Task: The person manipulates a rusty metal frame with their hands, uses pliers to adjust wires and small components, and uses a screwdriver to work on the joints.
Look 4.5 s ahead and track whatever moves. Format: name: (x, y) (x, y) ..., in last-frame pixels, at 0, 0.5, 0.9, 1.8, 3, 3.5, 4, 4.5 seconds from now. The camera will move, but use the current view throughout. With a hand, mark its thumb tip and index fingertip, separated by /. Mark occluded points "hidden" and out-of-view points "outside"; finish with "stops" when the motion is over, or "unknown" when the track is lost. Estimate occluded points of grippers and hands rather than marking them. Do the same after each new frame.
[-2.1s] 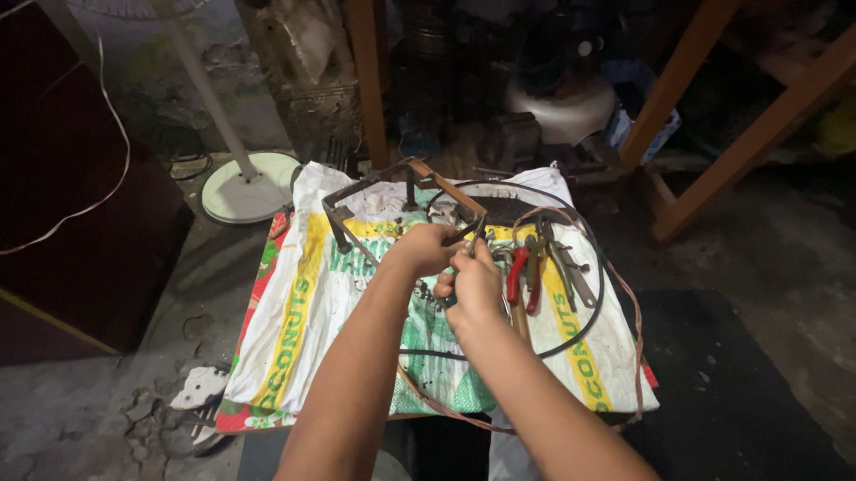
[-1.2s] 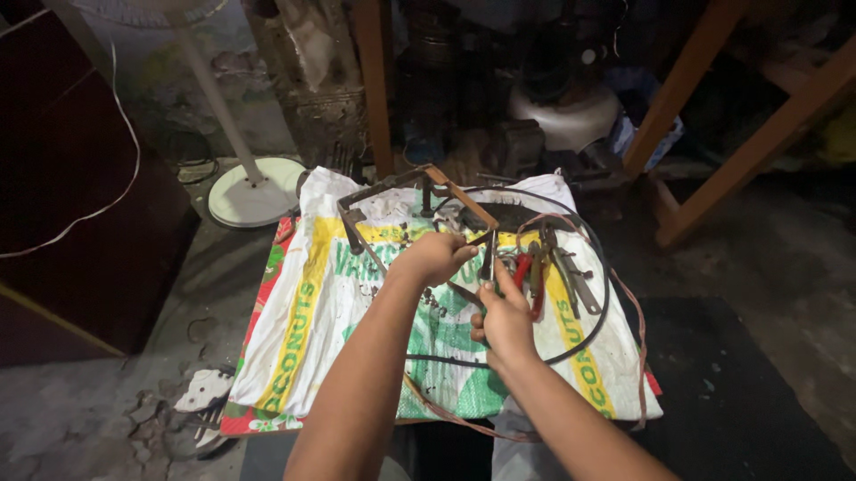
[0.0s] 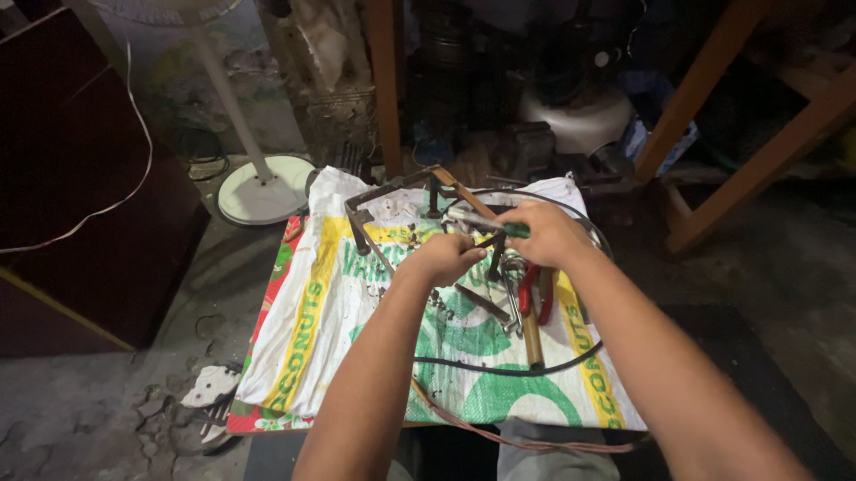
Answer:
green-handled screwdriver: (503, 227) (526, 189) (506, 210) (515, 225) (532, 239) stops
left hand: (486, 253)/(472, 257) (486, 253)/(471, 259) (485, 254)/(472, 259) (487, 251)/(472, 259) (445, 273)/(428, 269) (435, 242)/(427, 239) (408, 269)/(421, 256) (398, 254)/(406, 255)
right hand: (510, 244)/(500, 225) (528, 211)/(522, 198) (497, 224)/(515, 222) (505, 239)/(506, 232) (507, 243)/(513, 242) (505, 244)/(512, 246) stops

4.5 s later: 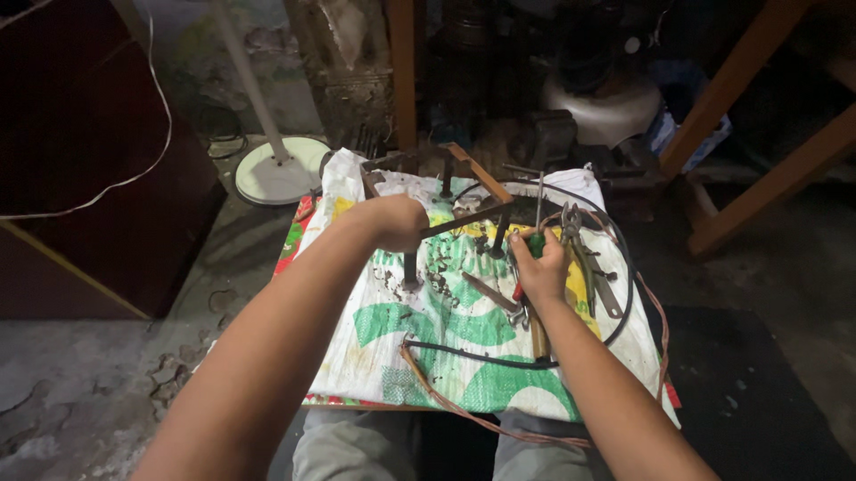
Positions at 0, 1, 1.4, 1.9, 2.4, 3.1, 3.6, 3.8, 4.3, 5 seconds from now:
green-handled screwdriver: (538, 232) (449, 299) (455, 283) stops
flat rusty metal file: (490, 291) (490, 291) (490, 291) (498, 274) (507, 255) (472, 209) (513, 204) (466, 212) (475, 210) hidden
left hand: (407, 239)/(414, 240) (425, 223)/(431, 224) (425, 225)/(430, 222) (426, 225)/(431, 222) (431, 224)/(430, 224) (418, 186)/(423, 182) (430, 196)/(424, 182) (429, 200)/(427, 189) (427, 199)/(426, 187) (426, 190)/(425, 187)
right hand: (514, 236)/(520, 239) (456, 306)/(461, 290) (546, 242)/(538, 234) (488, 299)/(483, 272) (511, 258)/(513, 245) (474, 236)/(466, 209) (524, 225)/(504, 196) (476, 244)/(458, 214) (490, 232)/(476, 209) (486, 235)/(460, 216)

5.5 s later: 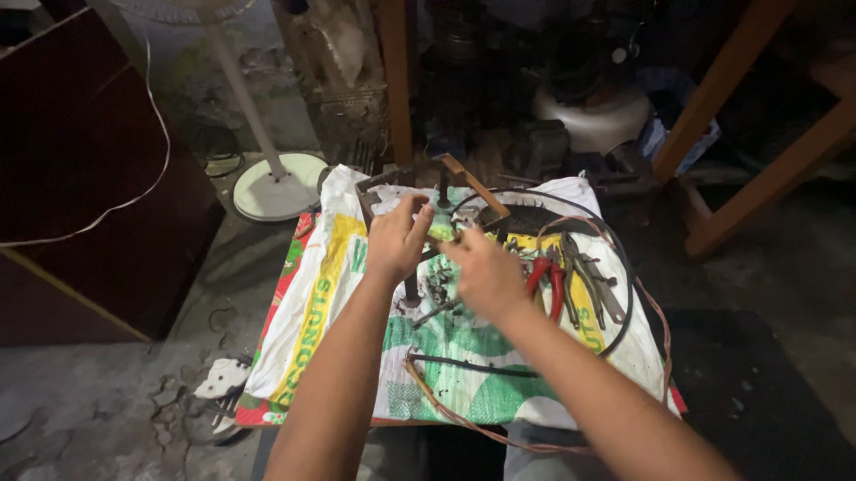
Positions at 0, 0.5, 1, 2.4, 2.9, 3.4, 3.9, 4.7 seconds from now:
rusty metal frame with legs: (433, 218) (434, 218) (435, 219) (433, 219) (434, 219) (434, 220) (444, 171) (408, 211)
flat rusty metal file: hidden (511, 209) (525, 224) (529, 198) (518, 222) (535, 235) stops
left hand: (430, 206)/(427, 201) (442, 233)/(436, 232) (444, 234)/(435, 235) (446, 233)/(436, 233) (446, 230)/(434, 235) (455, 253)/(435, 252) (433, 166)/(430, 185) (437, 181)/(425, 177)
right hand: (467, 261)/(446, 246) (515, 226)/(506, 204) (507, 220)/(511, 212) (516, 207)/(521, 211) (528, 223)/(519, 234) (534, 239)/(528, 240) (537, 248)/(531, 247) (534, 247)/(530, 244)

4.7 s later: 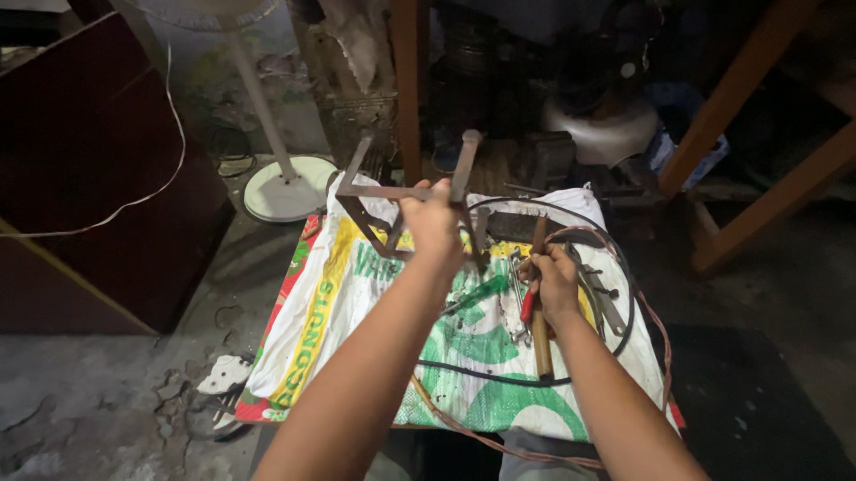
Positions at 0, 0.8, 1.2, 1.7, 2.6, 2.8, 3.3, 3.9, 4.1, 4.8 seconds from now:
rusty metal frame with legs: (413, 216) (432, 230) stops
flat rusty metal file: (538, 246) (539, 247) (538, 248) (539, 250) (526, 211) (495, 210) (494, 211) (442, 245) (500, 203) (477, 220)
left hand: (442, 188)/(430, 184) (458, 193)/(446, 203) (476, 211)/(410, 170) (441, 195)/(393, 154) (443, 178)/(404, 156) (440, 177)/(401, 159) (493, 255)/(492, 259) (486, 251)/(490, 254) (494, 256)/(494, 256) (490, 261)/(492, 258)
right hand: (536, 257)/(533, 254) (538, 251)/(535, 250) (534, 253)/(535, 250) (532, 257)/(537, 248) (520, 219)/(528, 212) (515, 224)/(503, 209) (503, 213)/(503, 210) (463, 246)/(465, 239) (503, 208)/(505, 207) (485, 230)/(478, 222)

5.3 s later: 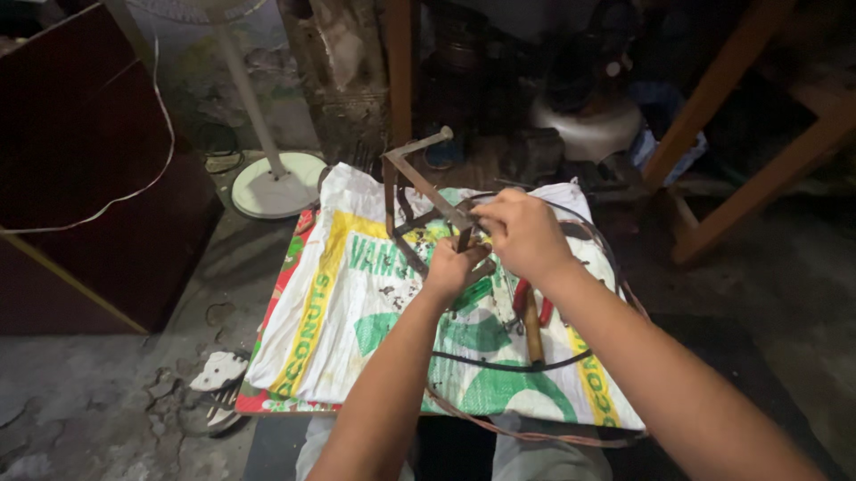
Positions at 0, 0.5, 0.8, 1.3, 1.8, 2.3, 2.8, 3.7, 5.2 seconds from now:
flat rusty metal file: (479, 220) (510, 196) (509, 228) (483, 244) (506, 231) (517, 222) (510, 205) (499, 211) hidden
right hand: (487, 224)/(478, 213) (526, 255)/(513, 197) (497, 266)/(498, 196) (488, 285)/(473, 208) (511, 269)/(489, 207) (497, 220)/(504, 188) (514, 223)/(496, 198) (506, 235)/(492, 199) (495, 235)/(470, 209)

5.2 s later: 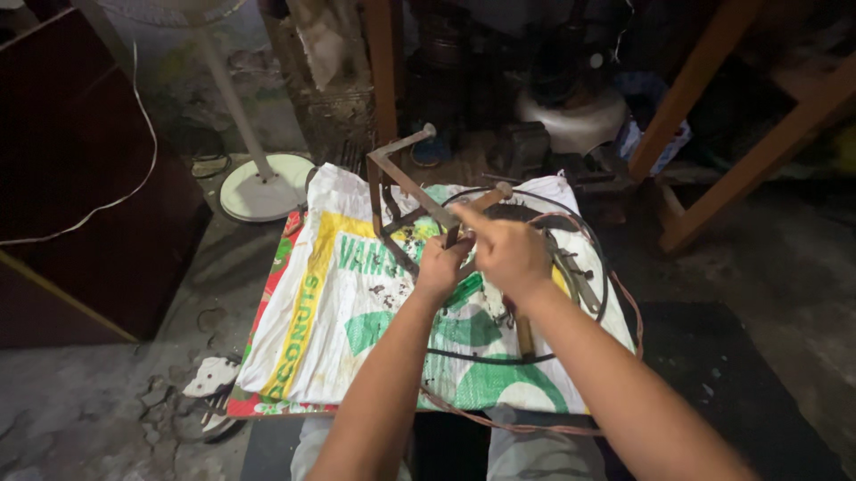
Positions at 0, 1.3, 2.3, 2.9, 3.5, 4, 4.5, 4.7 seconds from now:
flat rusty metal file: hidden (488, 207) hidden hidden hidden (478, 224) (489, 196) (493, 197)
left hand: (467, 243)/(473, 244) (475, 239)/(470, 251) (472, 249)/(470, 257) (472, 243)/(475, 245) (475, 244)/(476, 251) (472, 236)/(480, 236) (491, 248)/(462, 213) (415, 256)/(400, 236)
right hand: (479, 230)/(453, 204) (491, 241)/(477, 202) (476, 246)/(459, 210) (496, 233)/(473, 195) (499, 220)/(489, 183) (474, 224)/(460, 199) (472, 201)/(469, 180) (473, 198)/(470, 179)

